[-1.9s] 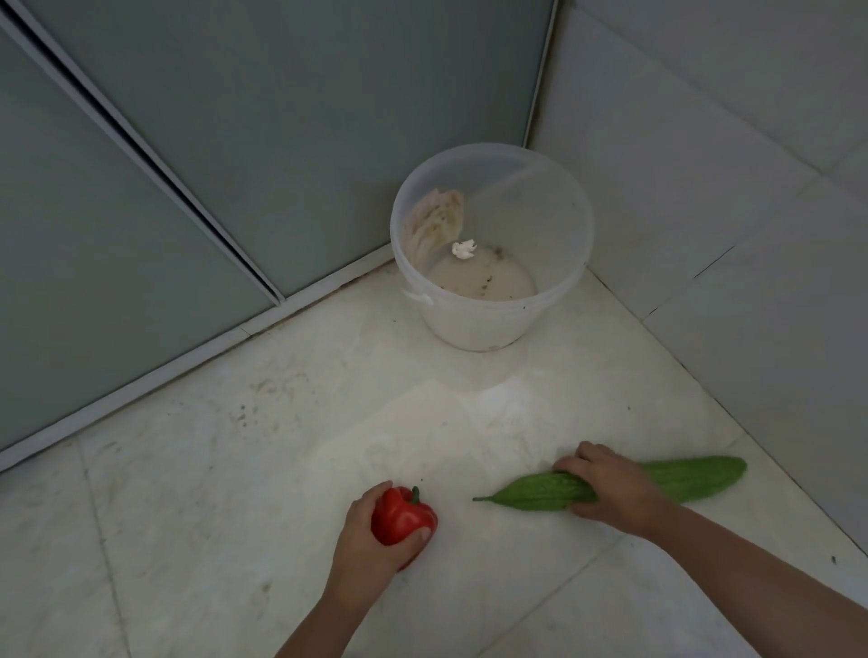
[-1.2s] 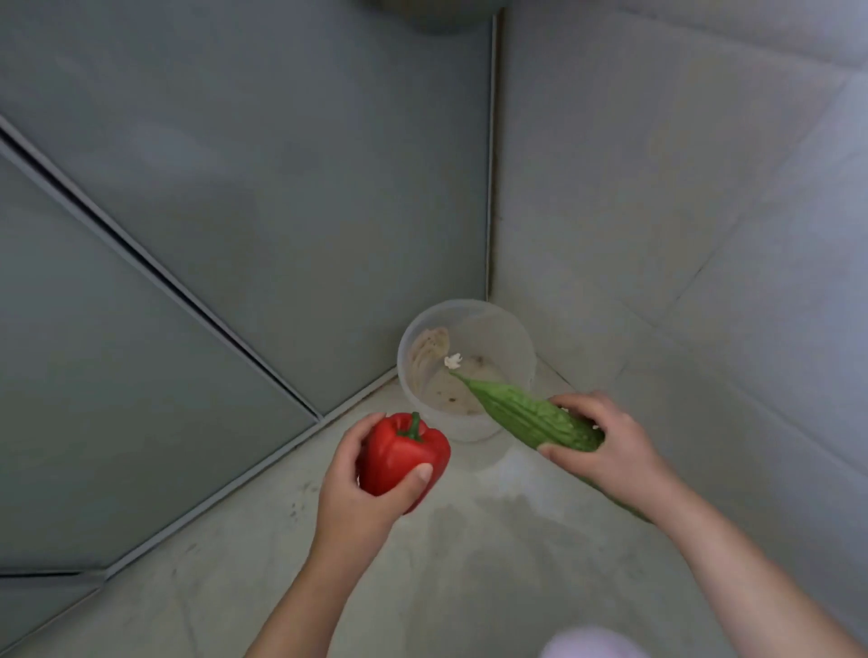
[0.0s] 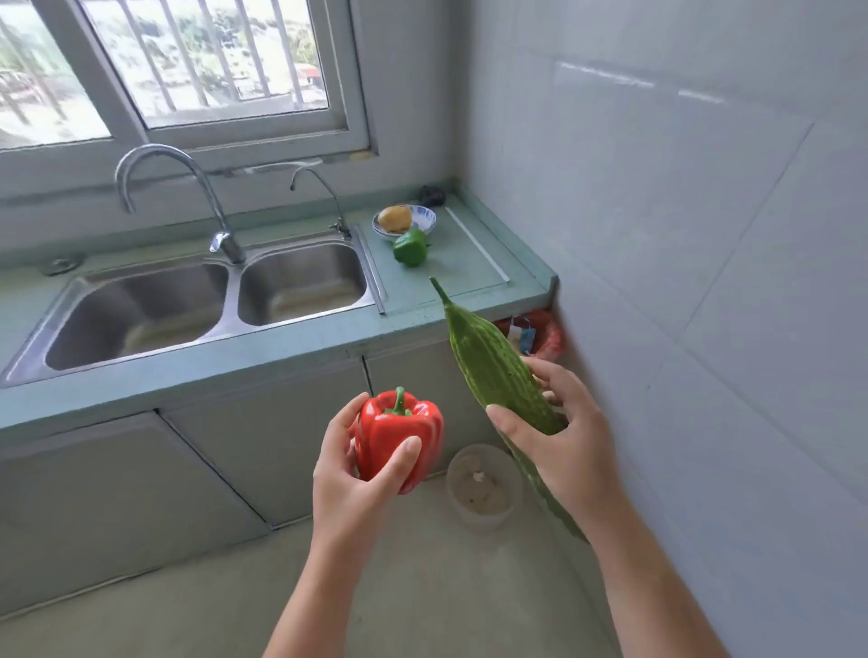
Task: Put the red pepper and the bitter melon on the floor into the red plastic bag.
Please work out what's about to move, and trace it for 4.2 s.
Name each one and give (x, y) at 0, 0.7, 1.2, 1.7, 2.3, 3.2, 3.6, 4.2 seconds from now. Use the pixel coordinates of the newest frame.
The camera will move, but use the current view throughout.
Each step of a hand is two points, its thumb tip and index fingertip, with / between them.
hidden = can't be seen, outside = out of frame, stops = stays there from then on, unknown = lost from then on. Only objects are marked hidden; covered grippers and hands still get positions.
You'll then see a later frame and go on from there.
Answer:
red bell pepper: (399, 438) outside outside hidden hidden hidden hidden hidden
green bitter melon: (513, 396) outside outside hidden hidden hidden hidden hidden
left hand: (421, 450)/(378, 393) outside outside unknown
right hand: (488, 412)/(506, 365) (0, 544)/outside outside unknown

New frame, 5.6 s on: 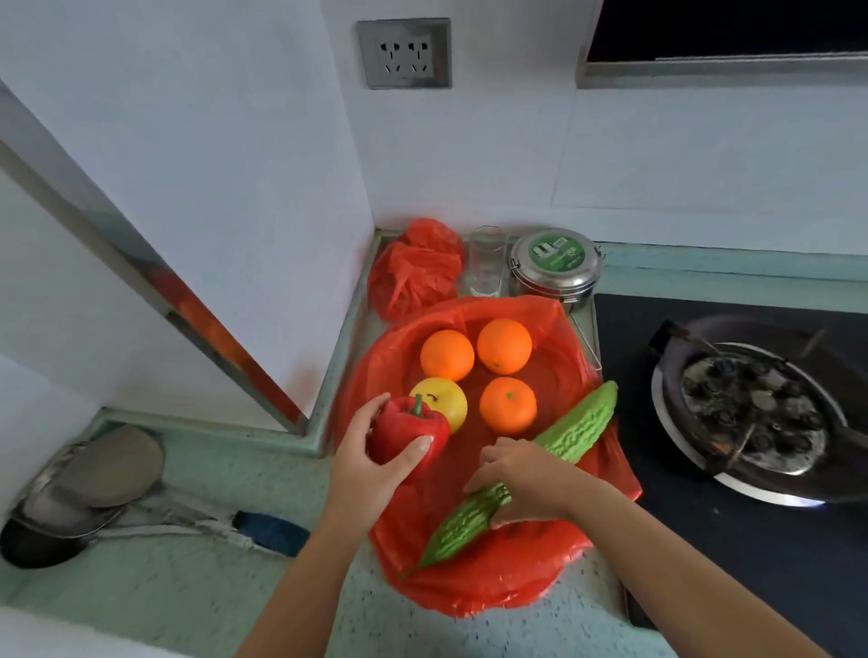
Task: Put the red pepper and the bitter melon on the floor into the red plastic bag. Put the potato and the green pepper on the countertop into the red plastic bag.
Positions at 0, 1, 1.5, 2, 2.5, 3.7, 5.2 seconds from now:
red bell pepper: (408, 434) (464, 455) (452, 442) (452, 442) (452, 442) hidden hidden
left hand: (432, 439)/(394, 389) (491, 471)/(457, 416) (463, 459)/(444, 419) (538, 494)/(545, 449) outside/(793, 646) unknown
right hand: (489, 521)/(460, 480) (526, 475)/(520, 440) (539, 484)/(542, 449) (636, 571)/(667, 534) outside unknown

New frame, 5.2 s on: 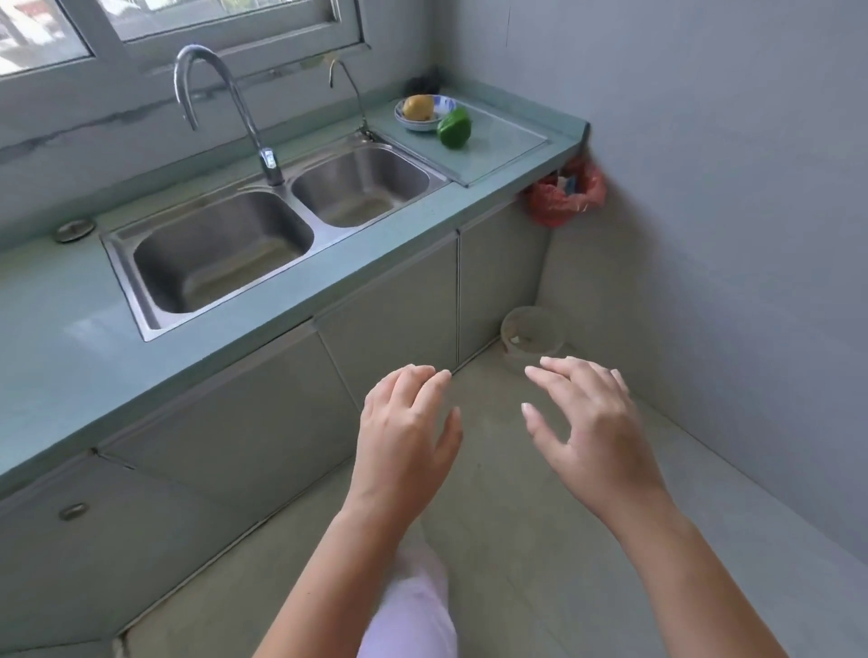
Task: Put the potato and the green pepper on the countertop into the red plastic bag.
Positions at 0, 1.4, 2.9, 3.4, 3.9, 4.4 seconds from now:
potato: (418, 107) (418, 107) (422, 109) (420, 98) (401, 89) (386, 122)
green bell pepper: (454, 128) (454, 128) (452, 127) (453, 131) (442, 95) (427, 102)
left hand: (449, 406)/(442, 377) (423, 98)/(419, 102) (428, 112)/(415, 95) (429, 99)/(412, 83) (414, 92)/(391, 72) (405, 119)/(371, 105)
right hand: (530, 401)/(530, 372) (466, 90)/(470, 93) (441, 119)/(444, 111) (443, 124)/(450, 117) (433, 93)/(438, 78) (420, 101)/(418, 88)

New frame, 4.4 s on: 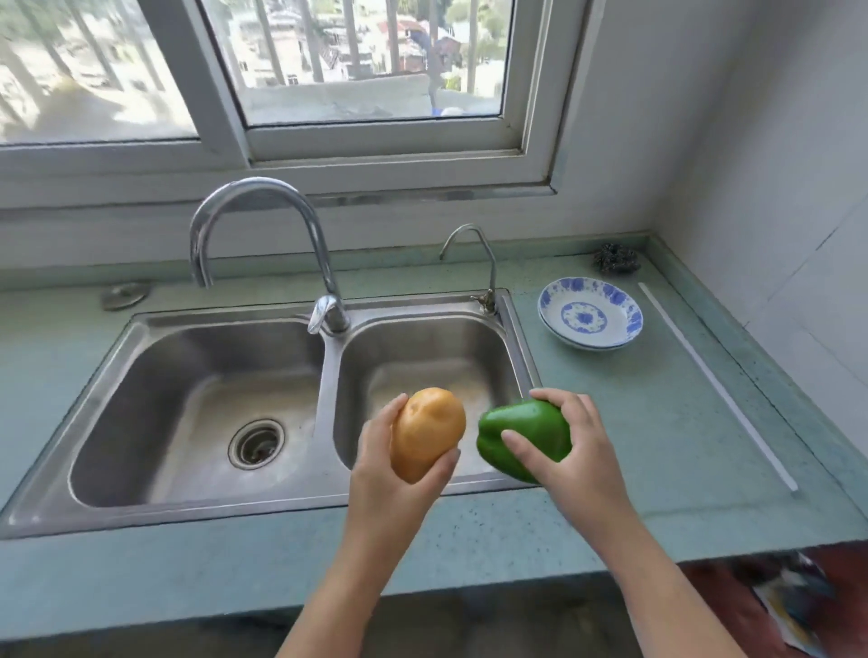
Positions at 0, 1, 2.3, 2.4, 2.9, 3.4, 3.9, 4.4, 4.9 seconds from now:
green bell pepper: (523, 438) outside hidden hidden hidden hidden hidden hidden hidden
left hand: (460, 453)/(412, 394) outside unknown
right hand: (504, 438)/(525, 394) outside unknown

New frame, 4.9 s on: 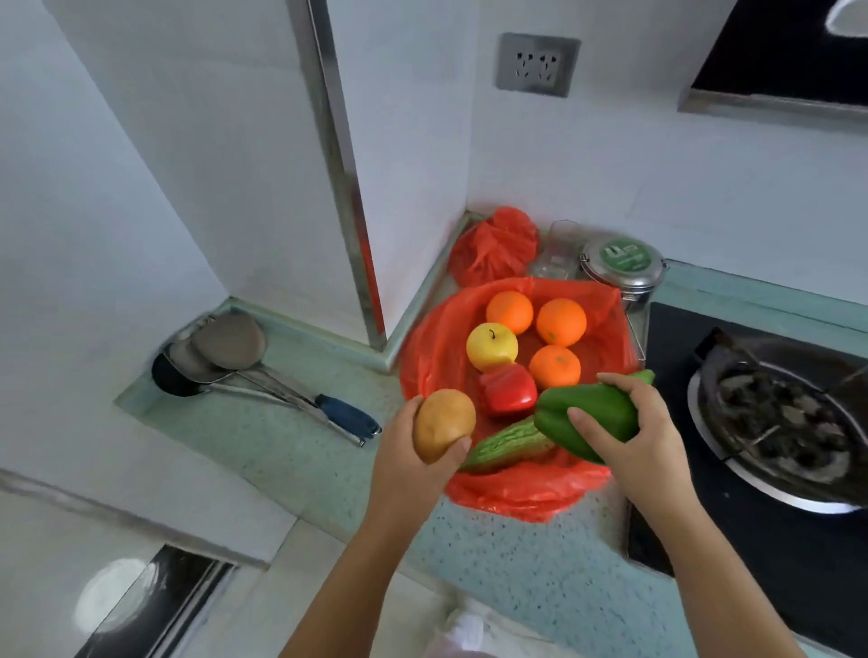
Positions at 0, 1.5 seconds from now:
potato: (442, 425) (485, 362)
green bell pepper: (587, 421) (551, 319)
left hand: (470, 435)/(425, 387) (507, 374)/(480, 333)
right hand: (569, 414)/(593, 376) (537, 320)/(559, 292)

